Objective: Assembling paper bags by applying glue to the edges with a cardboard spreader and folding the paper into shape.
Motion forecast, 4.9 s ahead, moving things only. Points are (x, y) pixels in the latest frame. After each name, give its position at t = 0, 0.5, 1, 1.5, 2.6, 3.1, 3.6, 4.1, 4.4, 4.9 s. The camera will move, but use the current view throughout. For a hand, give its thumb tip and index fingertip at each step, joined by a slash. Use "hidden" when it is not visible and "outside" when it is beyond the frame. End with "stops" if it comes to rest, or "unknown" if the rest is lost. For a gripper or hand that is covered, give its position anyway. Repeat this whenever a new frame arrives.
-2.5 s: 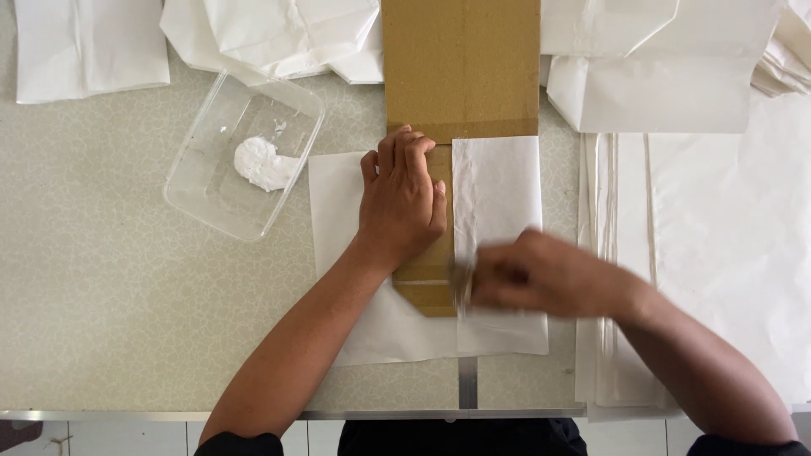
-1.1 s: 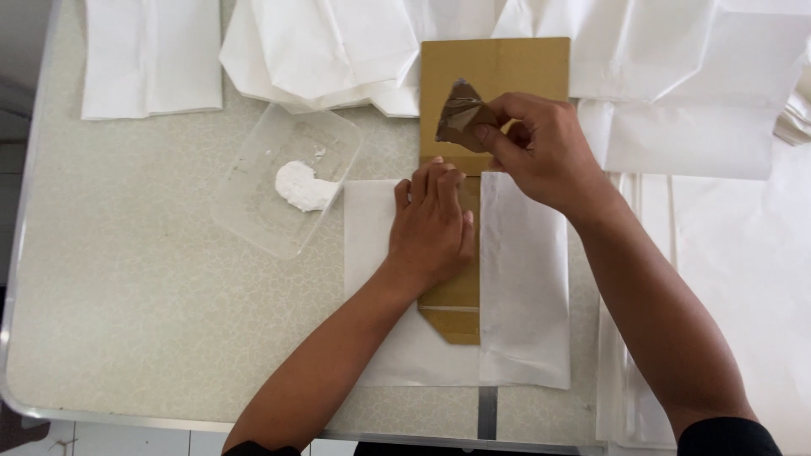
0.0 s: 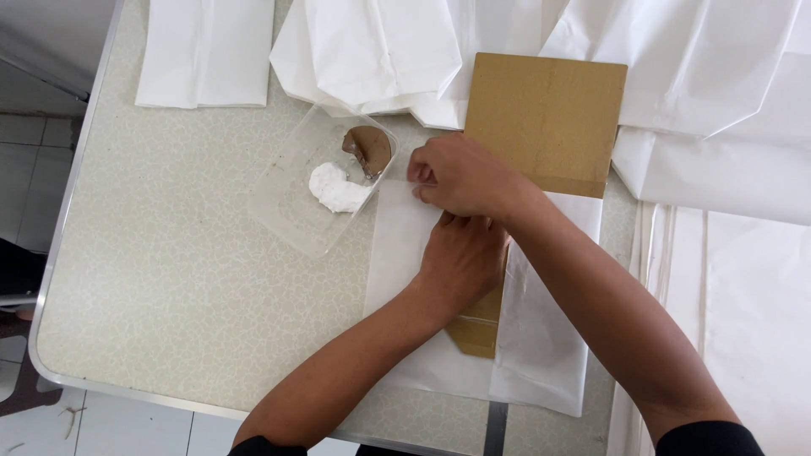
white paper sheet: (507, 304) (508, 300) (510, 331) (524, 313) (528, 315) (522, 312) (524, 307) stops
large brown cardboard template: (532, 171) (532, 171) (532, 171) (532, 171) (532, 171) (532, 171) (563, 156) (543, 149) stops
left hand: (490, 237)/(491, 233) (496, 233)/(496, 216) (544, 278)/(531, 268) (473, 235)/(489, 198) (511, 212)/(504, 211) (515, 207)/(504, 207) (511, 204)/(500, 205) stops
right hand: (421, 190)/(421, 183) (413, 193)/(409, 184) (435, 188)/(424, 190) (521, 207)/(495, 209) (562, 221)/(557, 209) (557, 231)/(558, 210) (569, 232)/(575, 221) (560, 236)/(564, 224) stops

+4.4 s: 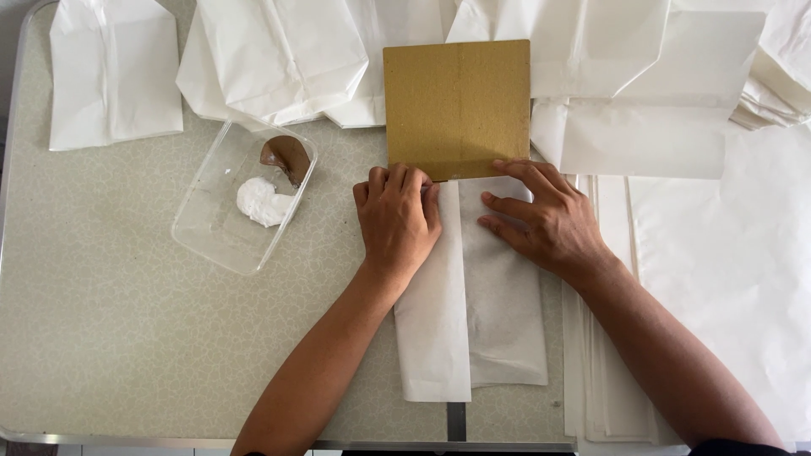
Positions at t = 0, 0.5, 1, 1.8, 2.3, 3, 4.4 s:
left hand: (434, 187)/(425, 190) (434, 185)/(425, 190) (435, 187)/(424, 186) (442, 225)/(448, 200) (437, 221)/(446, 197) (443, 216)/(444, 184) (446, 265)/(442, 269)
right hand: (487, 214)/(490, 201) (487, 215)/(489, 202) (487, 216)/(463, 191) (478, 230)/(478, 192) (482, 246)/(493, 196) (475, 311)/(465, 272) (473, 312)/(470, 263)

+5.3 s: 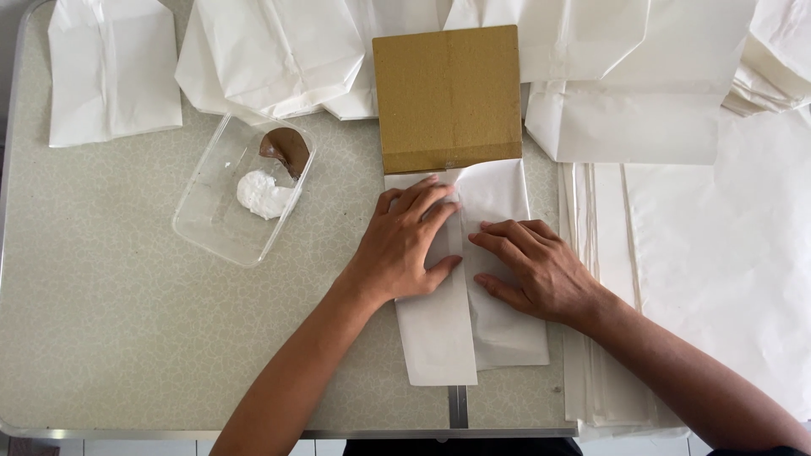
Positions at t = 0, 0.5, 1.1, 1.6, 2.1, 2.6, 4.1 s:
left hand: (458, 260)/(457, 207) (458, 260)/(453, 197) (456, 260)/(453, 214) (456, 255)/(455, 209) (450, 191)/(454, 164) (441, 178)/(445, 174) (443, 171)/(448, 164)
right hand: (481, 277)/(470, 237) (466, 178)/(470, 165) (453, 174)/(455, 172) (449, 170)/(453, 165) (480, 174)/(476, 166) (468, 168)/(471, 166) (470, 172)/(471, 152)

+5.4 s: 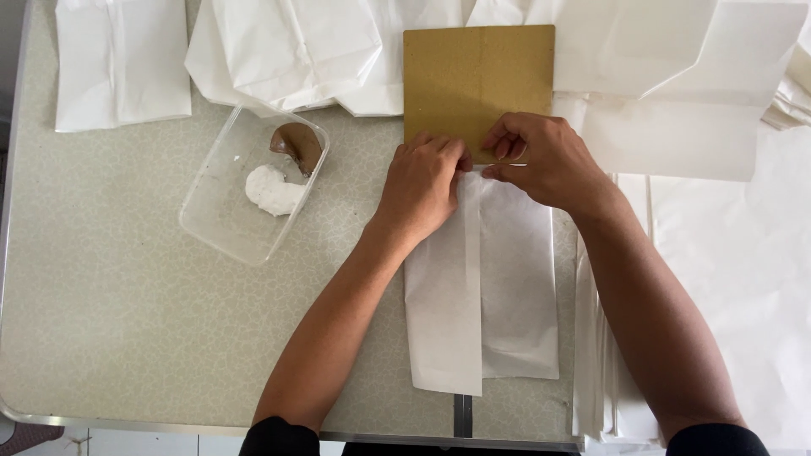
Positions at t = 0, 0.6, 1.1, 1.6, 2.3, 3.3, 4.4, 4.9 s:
small brown cardboard spreader: (298, 144) (298, 144) (298, 144) (298, 137) (489, 188) (496, 198) (485, 206) (482, 241)
left hand: (454, 173)/(463, 172) (461, 178)/(463, 172) (438, 186)/(434, 185) (464, 174)/(485, 143) (464, 198)/(471, 150) (454, 183)/(469, 156) (459, 183)/(468, 154) (461, 194)/(470, 157)
right hand: (489, 175)/(489, 150) (481, 191)/(489, 157) (428, 167)/(395, 145) (325, 123)/(319, 118) (508, 190)/(512, 188) (503, 193)/(505, 202) (501, 213)/(494, 225) (505, 247)/(477, 253)

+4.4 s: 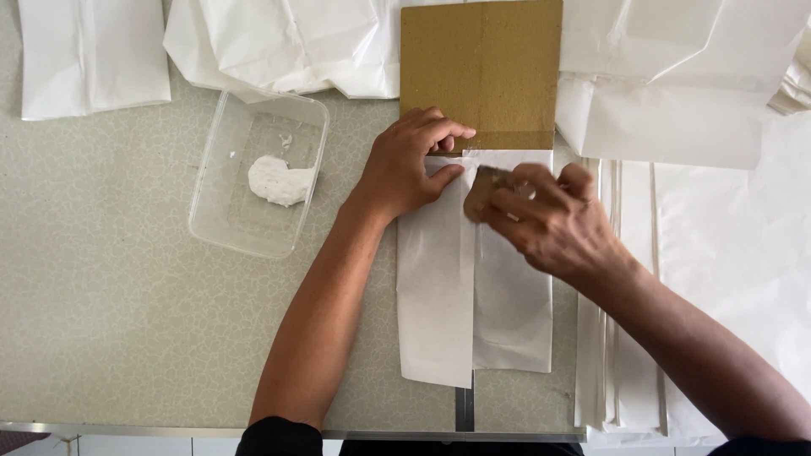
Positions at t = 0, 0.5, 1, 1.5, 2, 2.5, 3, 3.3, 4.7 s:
small brown cardboard spreader: (487, 194) (483, 230) (489, 315) (507, 218) (503, 216) (500, 202) (506, 186) (504, 188) (474, 304)
white paper sheet: (474, 263) (471, 265) (475, 262) (479, 265) (484, 262) (479, 254) (479, 237) (479, 238) (475, 229)
large brown cardboard template: (479, 94) (479, 94) (479, 94) (479, 94) (476, 103) (465, 95) (487, 79) (478, 79) (468, 69)
left hand: (459, 171)/(468, 139) (461, 182)/(470, 142) (468, 186)/(470, 141) (462, 390)/(433, 325) (457, 364)/(456, 364) (443, 286)/(466, 254) (412, 273)/(473, 219) (407, 286)/(465, 208) (466, 251)/(469, 172)
right hand: (504, 201)/(496, 214) (507, 236)/(479, 243) (509, 331)/(492, 335) (510, 209)/(508, 242) (500, 217)/(506, 234) (508, 210)/(507, 223) (516, 197)/(511, 209) (514, 200)/(509, 209) (478, 317)/(487, 321)

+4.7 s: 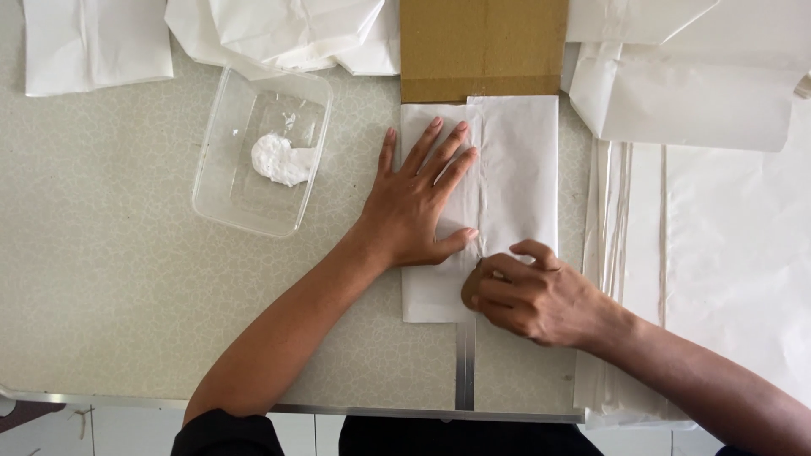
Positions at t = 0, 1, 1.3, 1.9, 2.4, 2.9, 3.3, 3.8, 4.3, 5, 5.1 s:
small brown cardboard spreader: (476, 286) (492, 227) (495, 222) (494, 148) (401, 124) (288, 96) (289, 109) stops
left hand: (469, 232)/(474, 152) (453, 199)/(473, 151) (455, 200)/(472, 151) (455, 203)/(466, 147) (456, 202)/(464, 143) (446, 198)/(462, 143) (456, 200)/(460, 154) (457, 202)/(466, 147) (464, 204)/(464, 142) (486, 277)/(483, 159) (487, 277)/(484, 158)
right hand: (480, 298)/(489, 302) (496, 243)/(503, 252) (498, 241)/(509, 242) (493, 165)/(493, 163) (482, 95)/(466, 99) (291, 99)/(290, 70) (393, 96)/(393, 35) (543, 46)/outside (545, 43)/(562, 70) (538, 59)/(568, 64) (543, 56)/(573, 64)

